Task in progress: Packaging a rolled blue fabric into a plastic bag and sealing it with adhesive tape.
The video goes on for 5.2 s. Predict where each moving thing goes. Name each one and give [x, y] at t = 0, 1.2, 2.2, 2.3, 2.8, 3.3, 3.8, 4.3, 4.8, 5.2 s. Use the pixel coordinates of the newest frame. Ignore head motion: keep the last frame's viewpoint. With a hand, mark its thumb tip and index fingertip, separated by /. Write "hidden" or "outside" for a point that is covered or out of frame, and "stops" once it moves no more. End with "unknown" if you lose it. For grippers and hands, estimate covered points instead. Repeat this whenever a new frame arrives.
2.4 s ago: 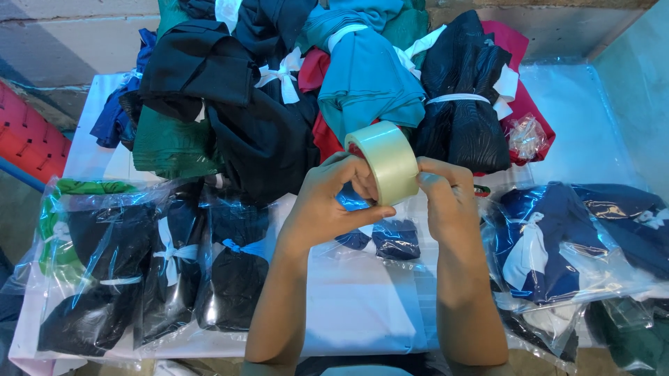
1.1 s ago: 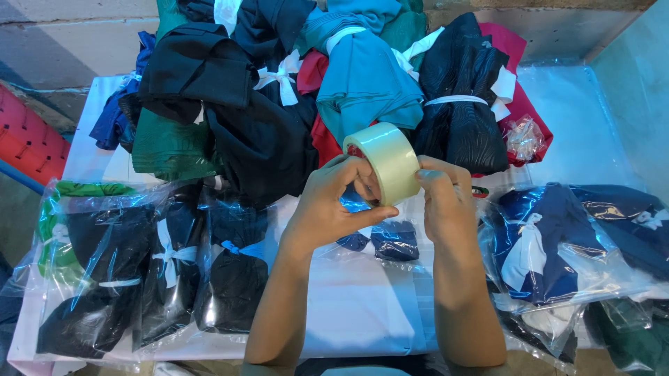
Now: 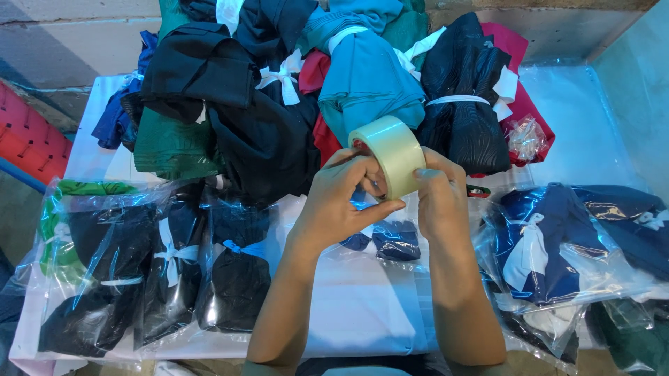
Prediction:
roll of clear adhesive tape: [387, 158] [371, 161] [363, 148] [362, 148] [367, 152] [371, 153] [368, 152] [364, 148] [369, 152] [373, 153]
left hand: [401, 204]/[380, 182] [390, 187]/[369, 161] [387, 182]/[369, 153] [386, 181]/[368, 153] [393, 187]/[382, 162] [399, 188]/[386, 162] [396, 186]/[385, 161] [392, 182]/[379, 160] [395, 184]/[385, 163] [399, 187]/[389, 164]
right hand: [410, 170]/[394, 172] [412, 148]/[400, 148] [417, 149]/[405, 142] [410, 150]/[400, 139] [405, 152]/[402, 148] [408, 152]/[405, 148] [407, 151]/[403, 150] [411, 143]/[404, 137] [406, 148]/[403, 146] [406, 149]/[407, 144]

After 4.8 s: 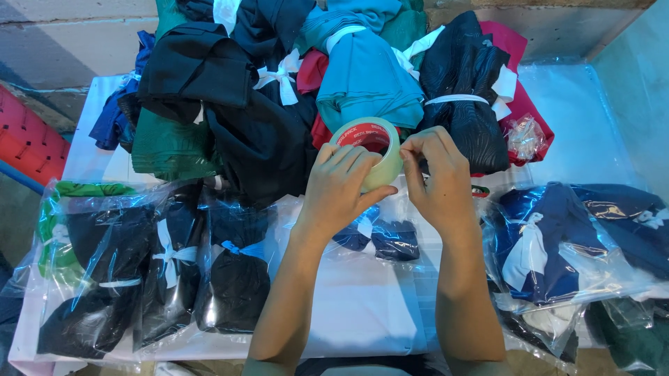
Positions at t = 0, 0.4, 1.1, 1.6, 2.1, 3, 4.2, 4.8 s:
roll of clear adhesive tape: [367, 153] [372, 154] [368, 159] [358, 179] [361, 178] [367, 177] stops
left hand: [393, 185]/[383, 164] [398, 187]/[387, 165] [394, 192]/[386, 155] [373, 201]/[371, 152] [378, 200]/[375, 155] [387, 203]/[382, 161] [384, 197]/[381, 157] [385, 207]/[381, 157]
right hand: [404, 149]/[401, 147] [405, 150]/[405, 145] [403, 152]/[402, 149] [390, 157]/[382, 154] [385, 165]/[375, 151] [389, 167]/[388, 159] [389, 164]/[389, 161] [380, 166]/[375, 150]

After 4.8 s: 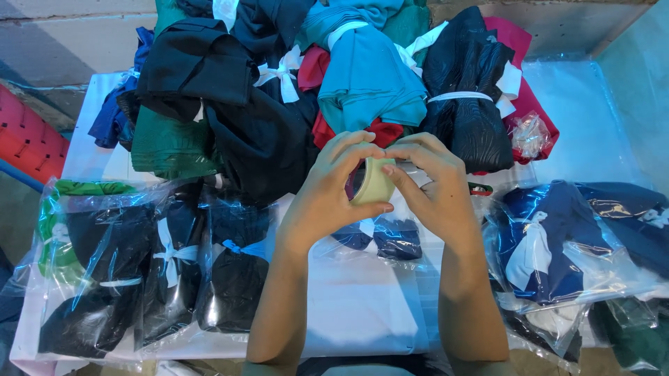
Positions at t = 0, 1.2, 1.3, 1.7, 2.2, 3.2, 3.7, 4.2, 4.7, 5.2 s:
left hand: [389, 205]/[385, 155] [393, 191]/[370, 133] [392, 190]/[368, 133] [392, 195]/[370, 134] [395, 189]/[373, 137] [392, 194]/[372, 133] [393, 198]/[377, 139] [391, 193]/[376, 143] [395, 197]/[376, 136] [391, 185]/[375, 151]
right hand: [383, 164]/[378, 148] [389, 148]/[383, 153] [390, 148]/[383, 153] [410, 141]/[390, 131] [392, 152]/[388, 152] [393, 153]/[383, 153] [386, 154]/[381, 158] [396, 141]/[385, 142] [385, 155]/[384, 155] [377, 153]/[377, 156]

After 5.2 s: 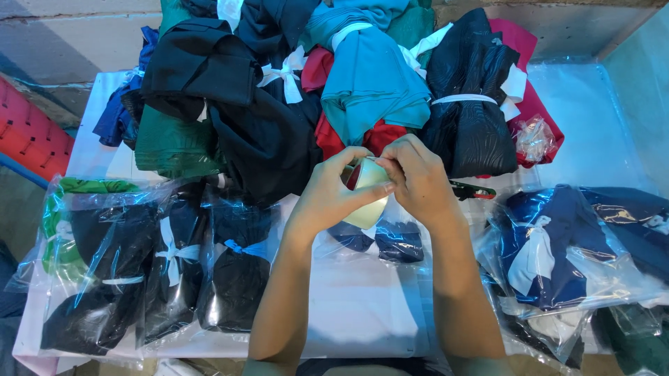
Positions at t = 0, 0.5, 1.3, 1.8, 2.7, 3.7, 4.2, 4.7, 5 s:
roll of clear adhesive tape: [369, 192] [382, 208] [379, 217] [377, 225] [381, 179] [388, 189] [389, 196] [393, 199] [390, 193]
left hand: [394, 189]/[378, 155] [400, 218]/[395, 171] [400, 206]/[382, 191] [396, 204]/[379, 203] [390, 194]/[401, 167] [402, 187]/[401, 164] [406, 187]/[411, 170] stops
right hand: [381, 157]/[380, 160] [399, 165]/[395, 170] [395, 162]/[392, 167] [392, 175]/[386, 172] [403, 154]/[400, 155] [402, 160]/[400, 157] [402, 166]/[400, 160] [409, 160]/[406, 160] [408, 162]/[405, 157]

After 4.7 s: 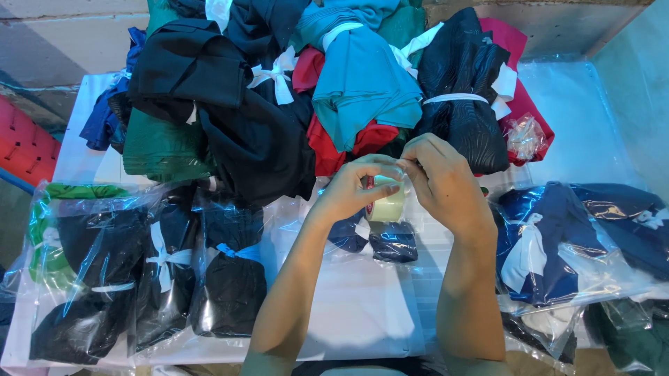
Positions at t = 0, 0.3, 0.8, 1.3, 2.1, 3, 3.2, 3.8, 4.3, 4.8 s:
roll of clear adhesive tape: [386, 198] [383, 193] [392, 194] [384, 217] [385, 222] [375, 232] [387, 237] [373, 221] [352, 199] [352, 191]
black thread snips: [484, 192] [484, 192] [484, 192] [484, 192] [484, 192] [484, 192] [469, 190] [443, 186] [446, 191] [481, 195]
left hand: [403, 188]/[406, 173] [399, 189]/[403, 171] [403, 217]/[410, 203] [406, 213]/[416, 195] [383, 186]/[398, 133] [380, 204]/[395, 137] [400, 224]/[408, 151] [375, 194]/[391, 136] [328, 166]/[342, 115] [325, 160]/[338, 112]
right hand: [402, 160]/[398, 160] [401, 161]/[397, 157] [411, 166]/[406, 163] [410, 176]/[407, 173] [394, 165]/[383, 119] [407, 185]/[376, 143] [440, 167]/[387, 134] [447, 195]/[447, 178] [451, 213]/[456, 194] [469, 209]/[472, 186]

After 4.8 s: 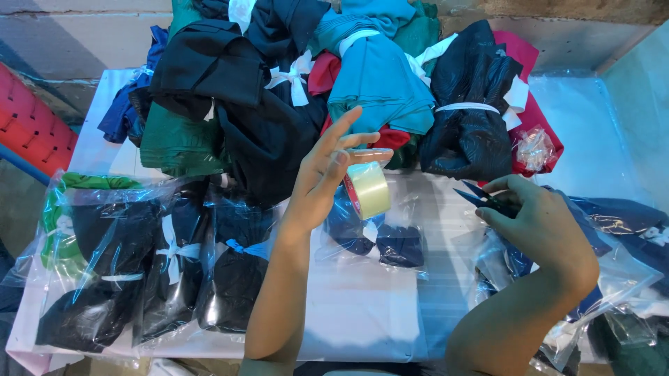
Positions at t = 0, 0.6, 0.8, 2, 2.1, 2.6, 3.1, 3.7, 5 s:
roll of clear adhesive tape: [367, 190] [370, 195] [374, 192] [381, 191] [382, 192] [375, 194] [376, 197] [368, 196] [410, 197]
black thread snips: [491, 202] [429, 194] [426, 190] [432, 191] [426, 192] [412, 186] [401, 184] [396, 183] [432, 206]
left hand: [343, 158]/[356, 113] [355, 163]/[367, 115] [398, 188]/[366, 107] [399, 199]/[375, 121] [401, 196]/[371, 114] [374, 187]/[361, 107] [388, 189]/[372, 107] [365, 201]/[397, 140] [387, 189]/[411, 183]
right hand: [478, 215]/[481, 193] [418, 208]/[407, 178] [414, 201]/[407, 176] [418, 203]/[411, 176] [414, 203]/[406, 179] [400, 193]/[393, 170] [395, 191]/[385, 173] [382, 187]/[373, 162] [423, 221]/[410, 190]

